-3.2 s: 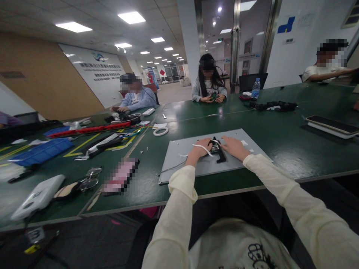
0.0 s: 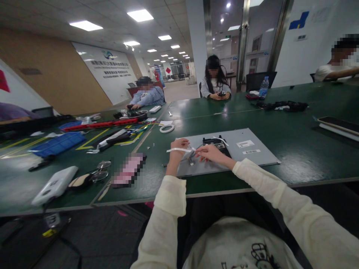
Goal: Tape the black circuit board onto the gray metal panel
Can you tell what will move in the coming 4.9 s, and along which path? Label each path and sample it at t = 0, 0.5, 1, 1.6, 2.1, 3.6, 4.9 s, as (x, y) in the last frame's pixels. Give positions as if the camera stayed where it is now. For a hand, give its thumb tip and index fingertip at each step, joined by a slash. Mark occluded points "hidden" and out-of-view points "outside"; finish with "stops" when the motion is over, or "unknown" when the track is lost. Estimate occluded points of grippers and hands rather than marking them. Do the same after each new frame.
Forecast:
long white tape strip: (180, 149) (185, 153) (188, 152) (189, 154) (189, 154) (210, 142) (228, 154)
left hand: (188, 143)/(190, 143) (193, 147)/(195, 146) (192, 148)/(196, 146) (198, 151)/(197, 149) (197, 153)/(197, 145) (204, 143)/(207, 151) (216, 156)/(214, 160)
right hand: (199, 154)/(195, 154) (197, 159)/(195, 158) (197, 160)/(197, 160) (198, 155)/(198, 159) (196, 158)/(198, 160) (213, 139)/(221, 145) (241, 153)/(243, 153)

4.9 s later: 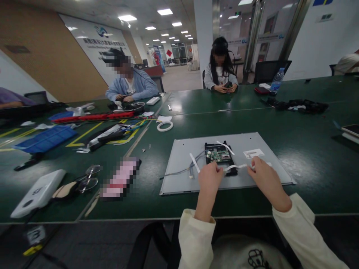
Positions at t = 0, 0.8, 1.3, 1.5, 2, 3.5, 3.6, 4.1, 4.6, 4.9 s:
left hand: (221, 169)/(219, 173) (225, 172)/(227, 167) (232, 181)/(234, 171) (232, 181)/(233, 170) (233, 183)/(234, 171) (234, 184)/(234, 172) stops
right hand: (250, 167)/(252, 166) (242, 184)/(241, 166) (241, 185)/(238, 169) (242, 186)/(239, 169) (243, 187)/(237, 171) stops

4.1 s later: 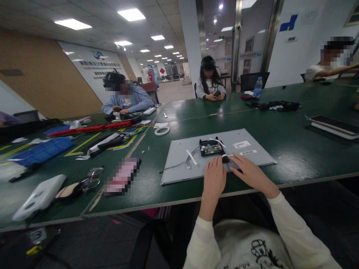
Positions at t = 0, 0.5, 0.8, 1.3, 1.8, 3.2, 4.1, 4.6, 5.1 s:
gray metal panel: (217, 155) (217, 155) (217, 155) (217, 155) (217, 155) (221, 149) (226, 144) (244, 137) (264, 134)
black circuit board with wires: (211, 148) (211, 148) (211, 148) (211, 148) (211, 148) (215, 143) (219, 140) (235, 131) (255, 128)
white tape strip: (192, 157) (192, 157) (192, 157) (192, 157) (192, 157) (196, 152) (200, 146) (218, 129) (240, 122)
white tape strip: (220, 142) (220, 142) (220, 142) (220, 142) (220, 142) (224, 139) (228, 136) (246, 129) (266, 129)
right hand: (232, 169)/(228, 158) (232, 171)/(228, 156) (232, 170)/(228, 156) (232, 171)/(227, 156) (232, 171)/(228, 156) (232, 165)/(234, 151) (232, 162)/(224, 148) (232, 146)/(236, 136) (241, 139)/(244, 132)

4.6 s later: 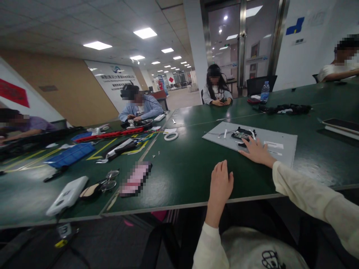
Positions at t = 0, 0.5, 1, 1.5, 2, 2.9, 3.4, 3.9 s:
gray metal panel: (251, 141) (272, 138) (274, 137) (284, 139) (289, 140) stops
black circuit board with wires: (242, 135) (263, 132) (265, 131) (276, 133) (283, 134) stops
white tape strip: (225, 134) (247, 126) (248, 126) (259, 125) (265, 126) (269, 126) stops
white tape strip: (254, 133) (275, 133) (274, 133) (287, 136) (294, 138) stops
right hand: (240, 151)/(243, 140) (249, 143)/(251, 136) (250, 142)/(247, 137) (256, 140)/(255, 136) (261, 140)/(261, 137) (260, 141)/(262, 137) stops

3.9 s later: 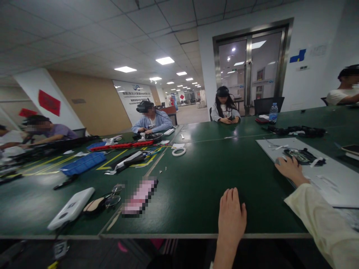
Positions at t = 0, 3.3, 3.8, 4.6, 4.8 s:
black circuit board with wires: (300, 156) hidden (310, 155) (304, 150) (303, 149)
left hand: (242, 206)/(237, 190) (243, 205)/(238, 189) (244, 205)/(239, 191) (245, 205)/(243, 194) (245, 205)/(243, 194)

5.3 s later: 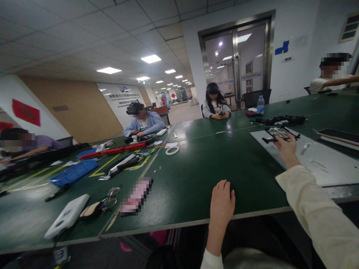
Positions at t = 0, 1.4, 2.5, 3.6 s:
black circuit board with wires: (279, 134) (255, 133) (225, 162) (224, 165)
long white tape strip: (279, 149) (279, 149) (279, 149) (266, 145)
left hand: (232, 192)/(231, 183) (232, 189)/(232, 182) (238, 161)/(237, 157) (233, 160)/(232, 159)
right hand: (275, 138)/(284, 135) (255, 141)/(260, 137) (236, 160)/(232, 151) (273, 146)/(274, 147)

